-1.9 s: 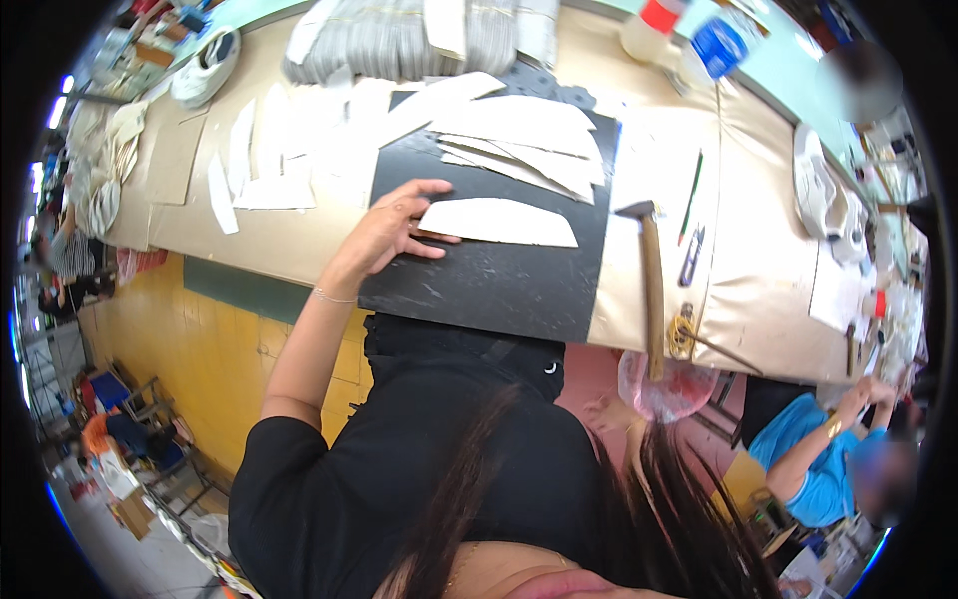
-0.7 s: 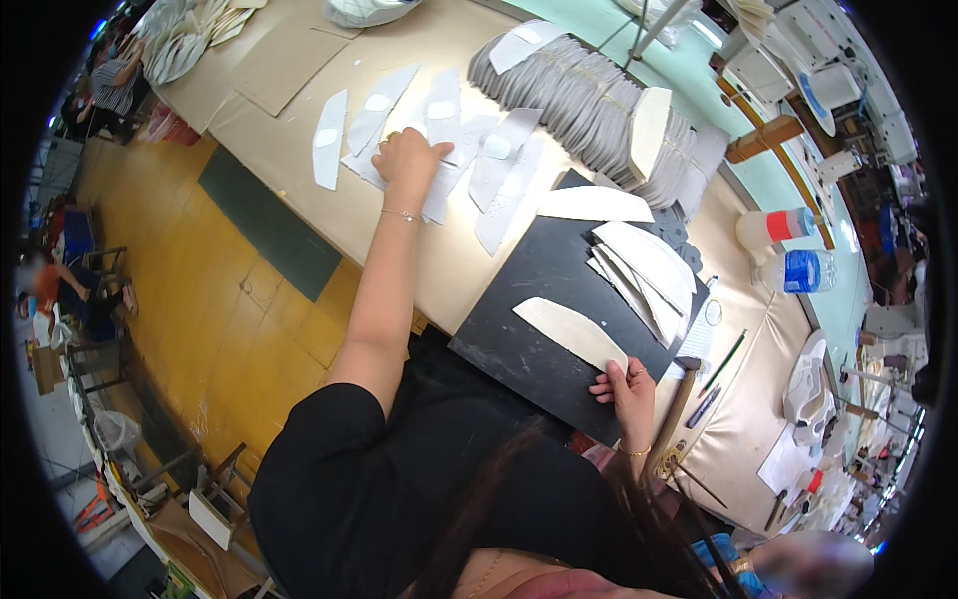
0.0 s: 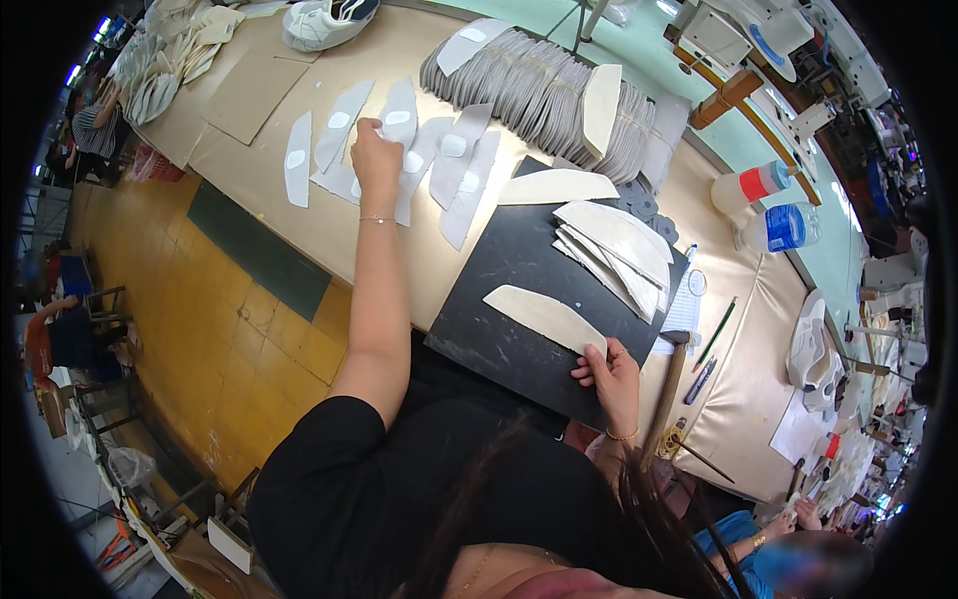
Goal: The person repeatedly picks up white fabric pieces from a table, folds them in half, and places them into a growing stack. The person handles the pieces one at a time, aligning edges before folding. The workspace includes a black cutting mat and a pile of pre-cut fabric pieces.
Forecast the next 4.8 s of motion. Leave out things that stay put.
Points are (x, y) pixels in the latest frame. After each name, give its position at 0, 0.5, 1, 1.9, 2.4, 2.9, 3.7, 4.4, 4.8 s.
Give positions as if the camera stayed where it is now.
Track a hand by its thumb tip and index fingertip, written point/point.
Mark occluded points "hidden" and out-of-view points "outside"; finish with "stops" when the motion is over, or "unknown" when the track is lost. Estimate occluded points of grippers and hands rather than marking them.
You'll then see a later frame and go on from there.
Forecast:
cream curved fabric piece: (545, 317) (558, 369) (552, 364) (547, 339) (545, 339) (554, 341) (551, 340) (585, 346) (579, 349)
grey fabric piece with white patch: (397, 118) (564, 229) (563, 333) (556, 321) (553, 321) hidden hidden hidden (527, 359)
left hand: (400, 145)/(379, 126) (553, 221)/(596, 143) (509, 333)/(507, 322) (509, 312)/(488, 319) (504, 320)/(476, 317) (482, 306)/(459, 308) (504, 331)/(511, 301) (524, 347)/(516, 343) (522, 346)/(515, 345)
right hand: (589, 344)/(584, 345) (605, 386)/(597, 371) (603, 387)/(599, 378) (596, 356)/(594, 369) (592, 355)/(594, 368) (460, 340)/(486, 287) (530, 371)/(542, 342) (508, 362)/(546, 365) (552, 382)/(565, 383)

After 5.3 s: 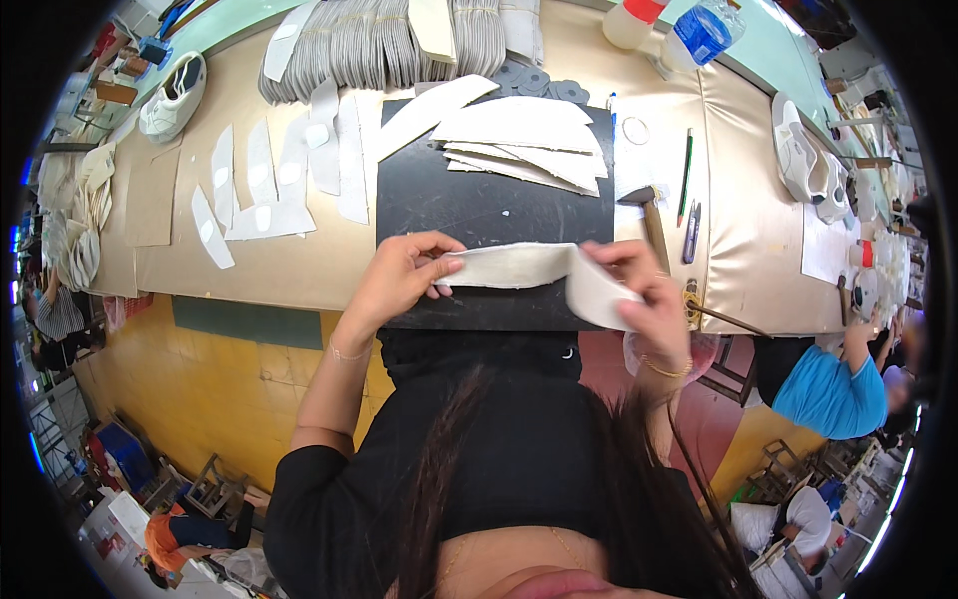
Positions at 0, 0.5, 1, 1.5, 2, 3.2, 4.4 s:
cream curved fabric piece: (587, 282) (712, 311) (612, 277) (586, 253) (629, 253) (689, 245) (637, 218)
grey fabric piece with white patch: (506, 265) (550, 168) (510, 120) stops
grey fabric piece with white patch: (350, 159) (350, 159) (350, 159) (334, 151) (460, 240) (543, 263) (547, 262)
grey fabric piece with white patch: (320, 136) (320, 136) (320, 136) (320, 136) (427, 225) (440, 213) (388, 192)
left hand: (460, 263)/(460, 256) (497, 162)/(511, 152) (367, 204)/(350, 196) (329, 186)/(320, 177) (413, 263)/(416, 257) (488, 294)/(492, 287) (525, 304)/(526, 257)
right hand: (623, 300)/(623, 300) (766, 328)/(744, 303) (625, 258)/(639, 221) (606, 241)/(601, 222) (644, 232)/(637, 222) (697, 230)/(700, 207) (642, 220)/(651, 185)

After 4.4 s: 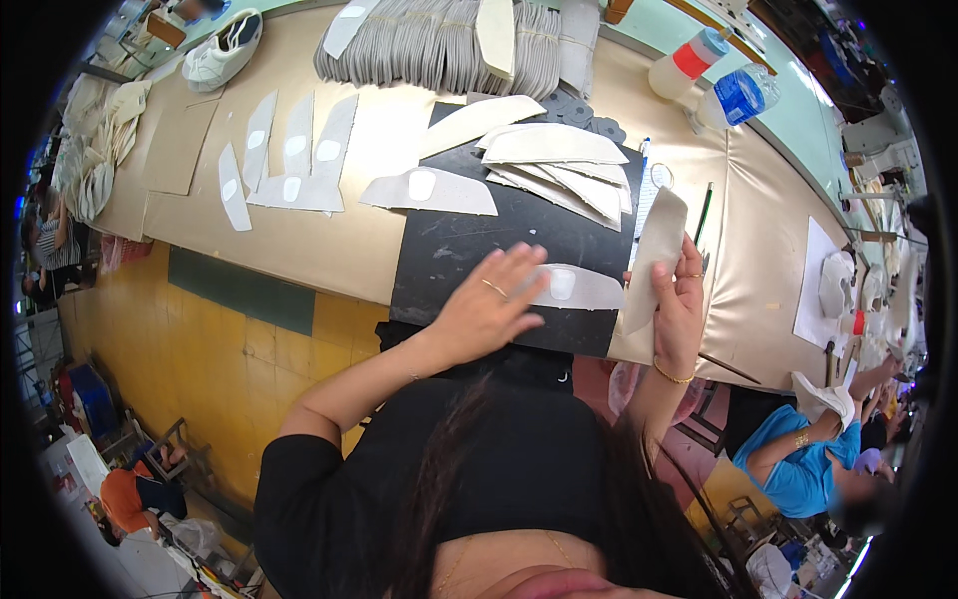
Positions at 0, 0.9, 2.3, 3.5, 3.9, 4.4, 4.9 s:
cream curved fabric piece: (654, 258) (506, 288) (482, 278) (531, 286) (536, 273) (562, 294) (595, 316)
grey fabric piece with white patch: (563, 285) (496, 262) hidden hidden (479, 306) (505, 271) (494, 113)
left hand: (535, 321)/(546, 276) (454, 273)/(449, 289) (433, 276)/(393, 286) (444, 275)/(446, 283) (479, 280)/(478, 285) (477, 262)/(480, 254) (507, 145)/(489, 98)
right hand: (659, 259)/(671, 229) (552, 297)/(556, 305) (464, 300)/(464, 245) (453, 308)/(484, 299) (481, 306)/(516, 302) (575, 315)/(587, 312) (570, 331)/(597, 327)

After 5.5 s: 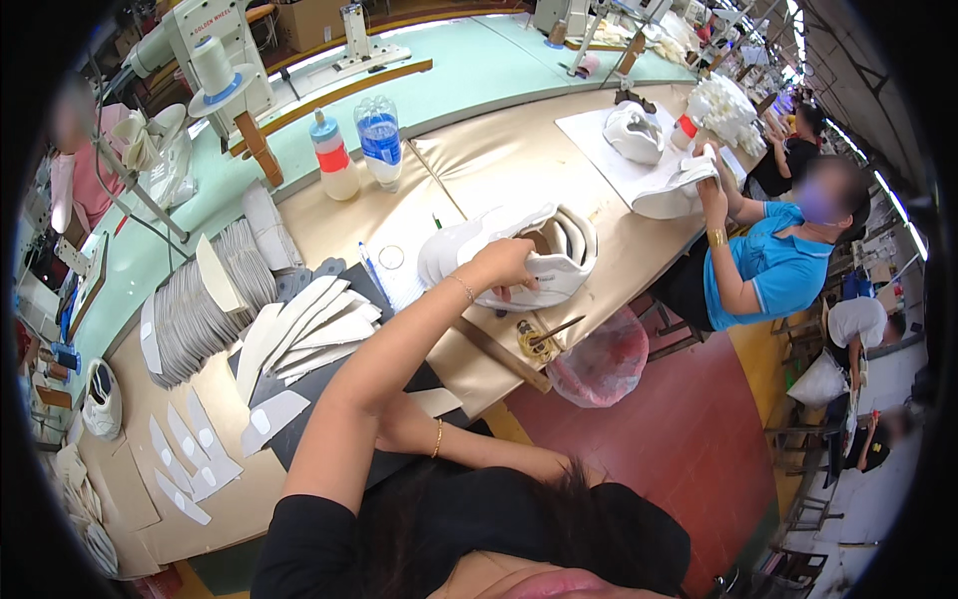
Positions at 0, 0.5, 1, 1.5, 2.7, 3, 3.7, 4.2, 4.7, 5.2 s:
cream curved fabric piece: (431, 401) (432, 401) (421, 402) (422, 406) (412, 383) (431, 359) (375, 434) (364, 419) (365, 420) (351, 427)
grey fabric piece with white patch: (207, 437) (207, 437) (207, 437) (207, 437) (193, 424) (324, 411) (346, 417) (345, 407) (344, 409) hidden
stack of white shoe uppers: (509, 258) (519, 204) (128, 361) hidden hidden hidden hidden hidden hidden hidden
left hand: (538, 287)/(534, 261) (534, 212)/(520, 185) (125, 346)/(113, 339) (113, 260)/(100, 246) (192, 433)/(189, 428) (353, 434)/(325, 411) (334, 446)/(342, 448) (326, 435)/(325, 450) (326, 435)/(325, 450) (324, 446)/(314, 473)
right hand: (355, 429)/(351, 408) (363, 427)/(373, 419) (366, 422)/(383, 417) (376, 423)/(390, 418) (409, 366)/(403, 355) (423, 337)/(417, 319) (394, 424)/(400, 414) (400, 394)/(417, 397) (401, 394)/(418, 398) (367, 438)/(345, 407)

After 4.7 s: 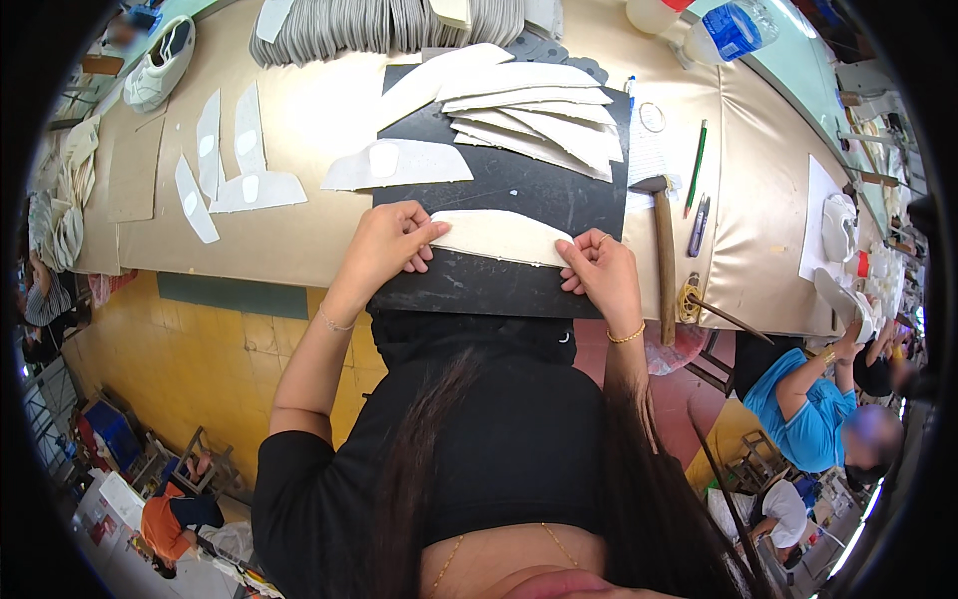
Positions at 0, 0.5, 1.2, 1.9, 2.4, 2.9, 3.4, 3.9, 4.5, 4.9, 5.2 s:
cream curved fabric piece: (501, 237) (484, 235) (501, 240) (516, 231) (521, 232) (517, 236) (510, 243) (525, 224) (550, 164) (525, 220) (532, 169)
grey fabric piece with white patch: (494, 213) hidden hidden (477, 270) (492, 275) (466, 263) (465, 265) (492, 195) (503, 152) (489, 195) (472, 158)
left hand: (446, 223)/(427, 237) (429, 232)/(393, 254) (428, 238)/(399, 229) (471, 247)/(475, 252) (483, 260)/(487, 267) (458, 248)/(456, 248) (465, 266)/(464, 246) (500, 202)/(501, 181) (513, 197)/(513, 160) (487, 218)/(505, 192) (500, 215)/(500, 160)
right hand: (559, 241)/(567, 256) (494, 259)/(503, 213) (567, 293)/(605, 243) (470, 284)/(507, 270) (492, 282)/(507, 278) (502, 263)/(503, 268) (511, 254)/(517, 250) (545, 179)/(541, 181) (534, 181)/(532, 161) (538, 186)/(524, 168) (513, 200)/(518, 188)

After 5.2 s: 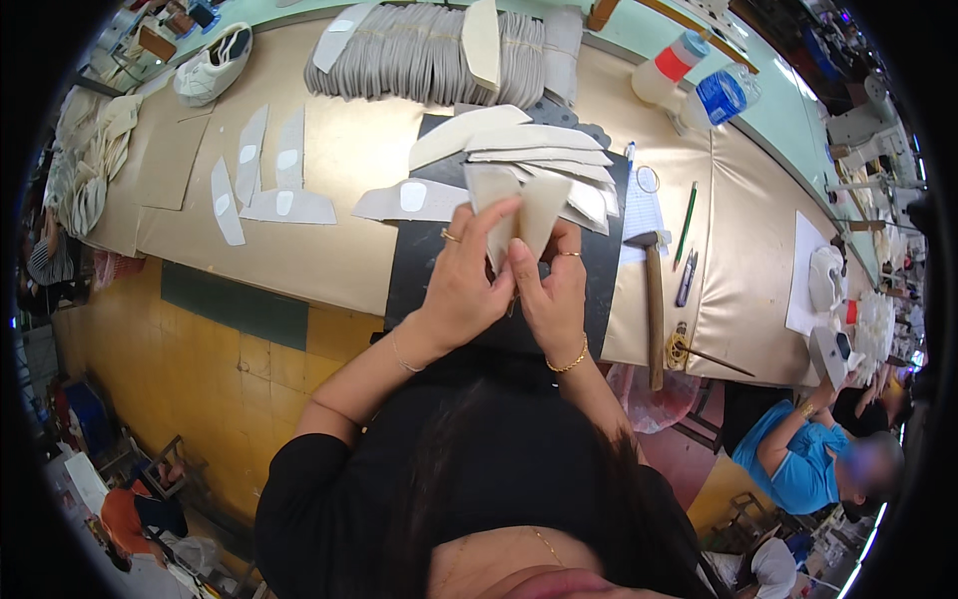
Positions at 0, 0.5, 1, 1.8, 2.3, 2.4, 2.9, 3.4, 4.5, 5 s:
cream curved fabric piece: (540, 213) (544, 217) (551, 211) (565, 225) (549, 213) (542, 210) (520, 251) (513, 274) (520, 277) (519, 284)
grey fabric piece with white patch: (493, 198) (501, 204) (511, 198) (521, 219) (509, 203) (503, 199) (495, 246) (495, 250) (498, 254) (492, 293)
left hand: (510, 250)/(516, 200) (509, 277)/(514, 211) (514, 272)/(521, 203) (529, 283)/(521, 301) (527, 258)/(523, 248) (522, 239)/(519, 232) (498, 267)/(482, 244) (493, 299)/(499, 256) (499, 305)/(506, 264) (500, 270)/(516, 234)
right hand: (523, 238)/(527, 230) (536, 229)/(539, 226) (538, 243)/(546, 246) (554, 247)/(553, 258) (534, 253)/(549, 255) (524, 253)/(539, 256) (508, 279)/(526, 287) (510, 289)/(526, 302) (517, 294)/(540, 294) (530, 230)/(544, 241)

